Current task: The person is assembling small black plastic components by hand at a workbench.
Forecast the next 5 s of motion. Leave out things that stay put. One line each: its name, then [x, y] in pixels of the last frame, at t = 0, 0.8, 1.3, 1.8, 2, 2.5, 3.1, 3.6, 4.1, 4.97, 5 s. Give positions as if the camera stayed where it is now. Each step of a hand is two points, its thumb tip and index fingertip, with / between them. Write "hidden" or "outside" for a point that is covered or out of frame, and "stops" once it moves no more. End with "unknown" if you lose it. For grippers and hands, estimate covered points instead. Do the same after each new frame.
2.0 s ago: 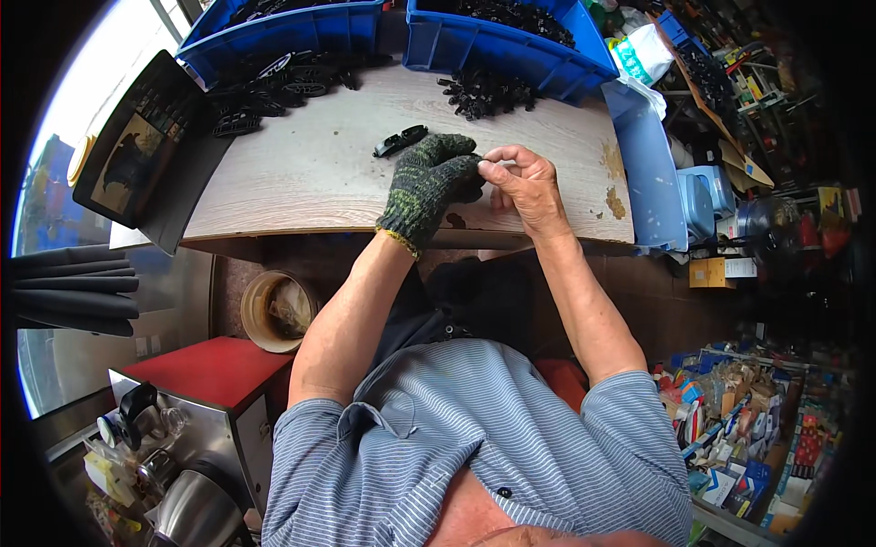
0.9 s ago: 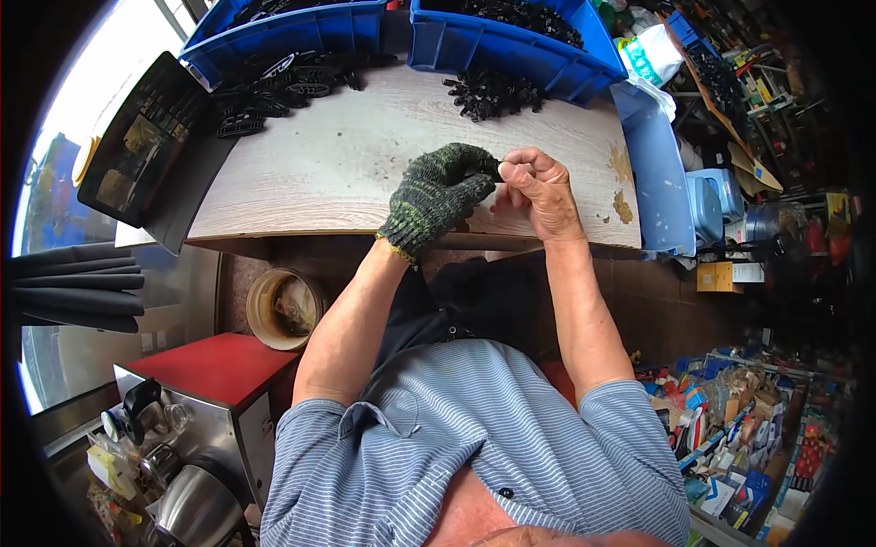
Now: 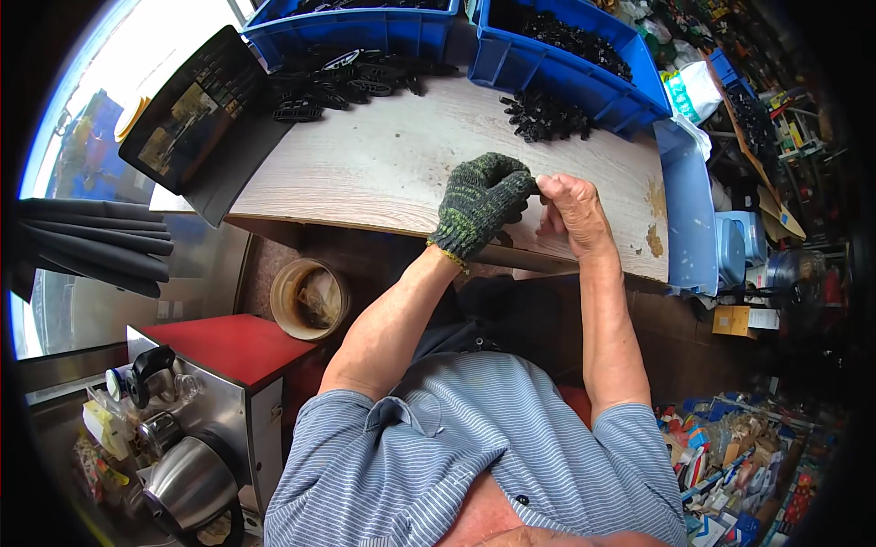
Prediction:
oblong black plastic housing: hidden [539, 183] [549, 182] [562, 174] [592, 174] hidden hidden hidden hidden hidden hidden
oblong black plastic housing: [298, 111] hidden hidden [361, 122] [375, 128] [425, 152] [444, 152] [439, 153] stops
left hand: [529, 178]/[526, 176] [325, 118]/[321, 97] [317, 119]/[322, 101] [360, 124]/[354, 114] [367, 134]/[365, 121] [403, 160]/[427, 145] [439, 159]/[430, 147] [421, 151]/[419, 126] [521, 177]/[522, 150] [534, 161]/[530, 166] [532, 164]/[526, 164]
right hand: [542, 179]/[548, 203] [562, 180]/[572, 207] [570, 179]/[576, 209] [584, 175]/[583, 201] [613, 174]/[609, 207] [629, 167]/[627, 175] [577, 116]/[582, 123] [579, 121]/[582, 125] [546, 163]/[547, 170] stops

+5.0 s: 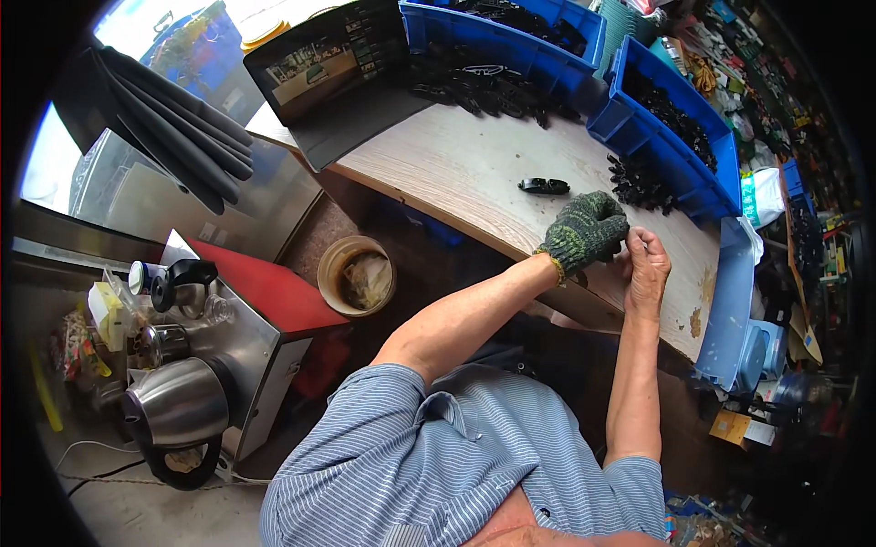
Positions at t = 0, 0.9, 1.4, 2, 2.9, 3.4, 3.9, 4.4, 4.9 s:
oblong black plastic housing: [543, 186] [604, 218] [614, 233] [646, 240] [685, 249] hidden hidden hidden hidden
left hand: [622, 222]/[615, 221] [591, 225]/[595, 207] [609, 241]/[612, 230] [609, 222]/[604, 219] [441, 108]/[447, 92] [525, 178]/[547, 164] [544, 176]/[562, 153] [532, 192]/[537, 171] [539, 200]/[548, 181]
right hand: [630, 231]/[627, 228] [636, 234]/[631, 233] [628, 236]/[626, 235] [627, 223]/[621, 236] [698, 255]/[684, 271] [663, 227]/[663, 236] [631, 193]/[632, 200] [628, 193]/[630, 200] [624, 195]/[626, 198]

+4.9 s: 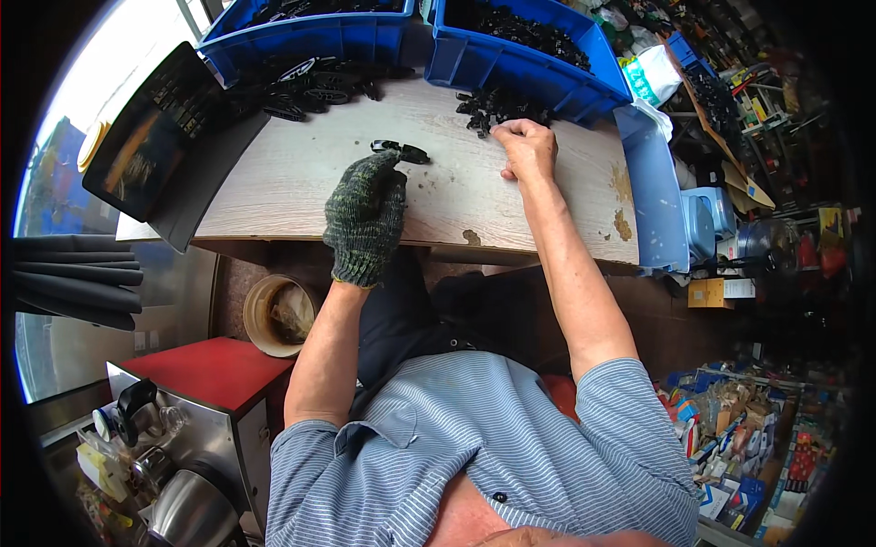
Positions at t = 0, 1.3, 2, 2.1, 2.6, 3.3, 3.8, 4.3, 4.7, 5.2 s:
oblong black plastic housing: [401, 150] [401, 150] [401, 150] [401, 150] [405, 154] [482, 177] [481, 178] [480, 178] [480, 179] [486, 166]
small black plastic clip: hidden hidden [486, 157] [483, 156] [478, 161] [493, 173] hidden hidden hidden hidden
left hand: [393, 179]/[393, 156] [403, 180]/[403, 157] [486, 148]/[485, 152] [480, 144]/[480, 151] [397, 144]/[394, 125] [474, 186]/[476, 168] [477, 165]/[476, 171] [467, 165]/[465, 165] [472, 173]/[469, 163] [312, 146]/[311, 125]
right hand: [492, 129]/[497, 131] [496, 123]/[499, 128] [491, 156]/[489, 159] [488, 159]/[486, 159] [492, 163]/[490, 165] [501, 168]/[497, 169] [495, 169]/[497, 168] [483, 165]/[500, 189] [493, 166]/[508, 191] [507, 162]/[521, 188]

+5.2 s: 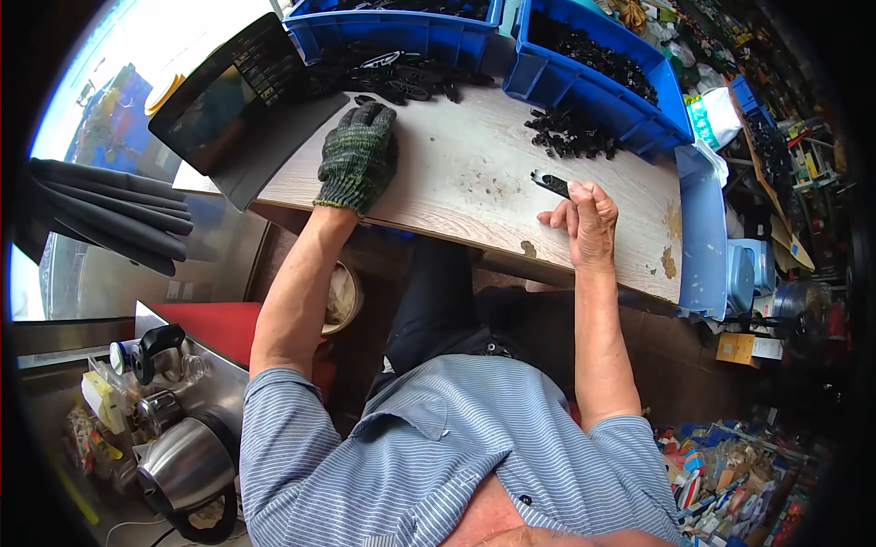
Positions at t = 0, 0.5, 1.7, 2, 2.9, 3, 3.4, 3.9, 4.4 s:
oblong black plastic housing: [553, 183] [622, 187] hidden hidden hidden hidden hidden hidden hidden
oblong black plastic housing: hidden hidden [473, 151] [472, 150] [459, 152] [459, 152] [459, 152] [471, 153] [535, 192]
small black plastic clip: hidden hidden [543, 143] [539, 142] [537, 182] [535, 181] [529, 182] [536, 182] [546, 192]
left hand: [387, 135]/[389, 115] [379, 134]/[388, 122] [459, 169]/[482, 149] [460, 164]/[477, 148] [538, 170]/[534, 175] [531, 172]/[533, 177] [520, 179]/[523, 178] [462, 158]/[459, 141] [533, 205]/[536, 186]
right hand: [572, 183]/[581, 211] [639, 188]/[629, 209] [550, 148]/[554, 150] [544, 150]/[549, 150] [538, 186]/[540, 183] [536, 187]/[538, 183] [532, 188]/[534, 185] [550, 188]/[547, 184] [552, 194]/[552, 188]

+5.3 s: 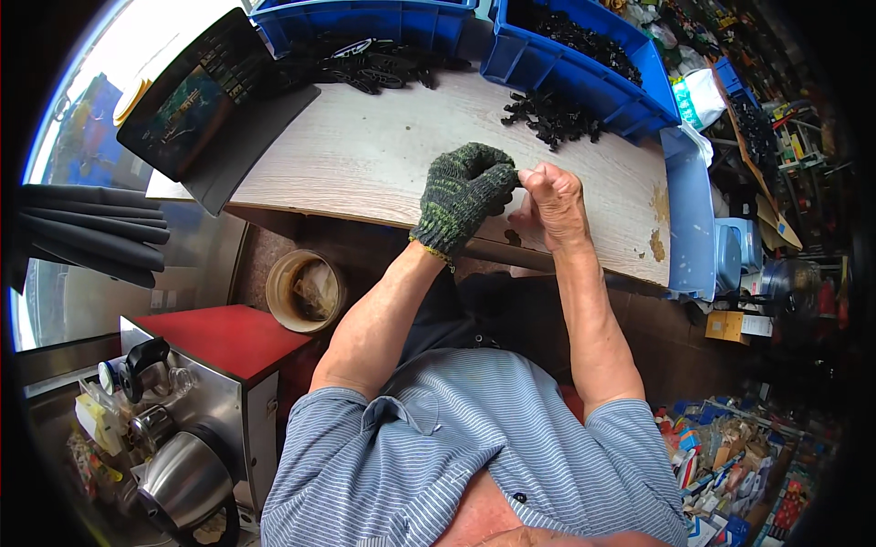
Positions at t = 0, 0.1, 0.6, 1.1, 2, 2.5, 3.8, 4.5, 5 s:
oblong black plastic housing: [522, 180] [522, 180] [525, 182] [654, 195] hidden hidden hidden hidden hidden
left hand: [510, 167]/[508, 168] [510, 169]/[509, 168] [512, 174]/[512, 165] [505, 182]/[505, 165] [516, 192]/[518, 172] [520, 192]/[520, 175] [236, 313]/[229, 301] stops
right hand: [523, 166]/[536, 195] [523, 170]/[535, 197] [540, 176]/[546, 200] [668, 203]/[653, 218] [661, 261]/[649, 258] [648, 268]/[636, 264] [649, 227]/[635, 223] [645, 220]/[640, 220] [633, 221]/[627, 225]

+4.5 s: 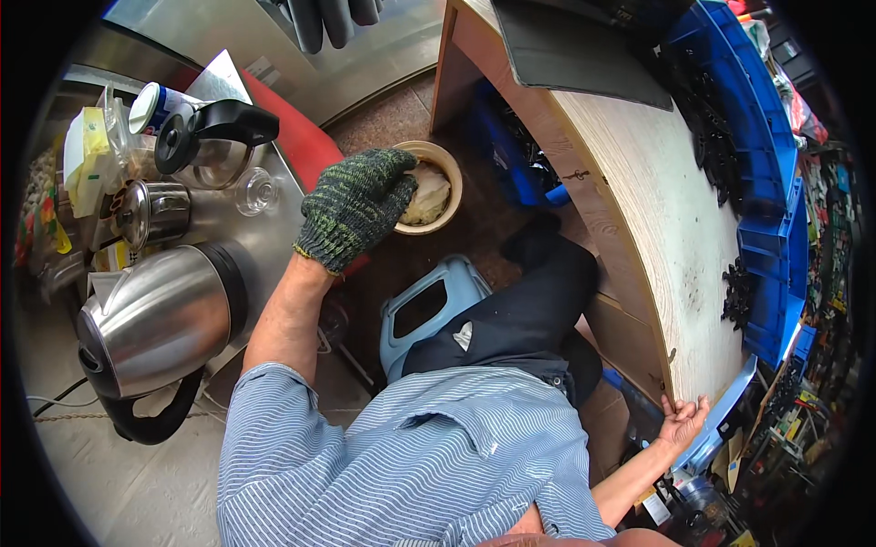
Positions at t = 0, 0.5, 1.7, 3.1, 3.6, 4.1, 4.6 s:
left hand: [408, 182]/[410, 159] [403, 181]/[404, 161] [657, 118]/[660, 104] [704, 253]/[716, 237] [695, 277]/[709, 272] [689, 270]/[703, 264] [685, 273]/[700, 266]
right hand: [706, 399]/[701, 393] [702, 393]/[695, 389] [698, 392]/[691, 387] [724, 303]/[717, 306] stops

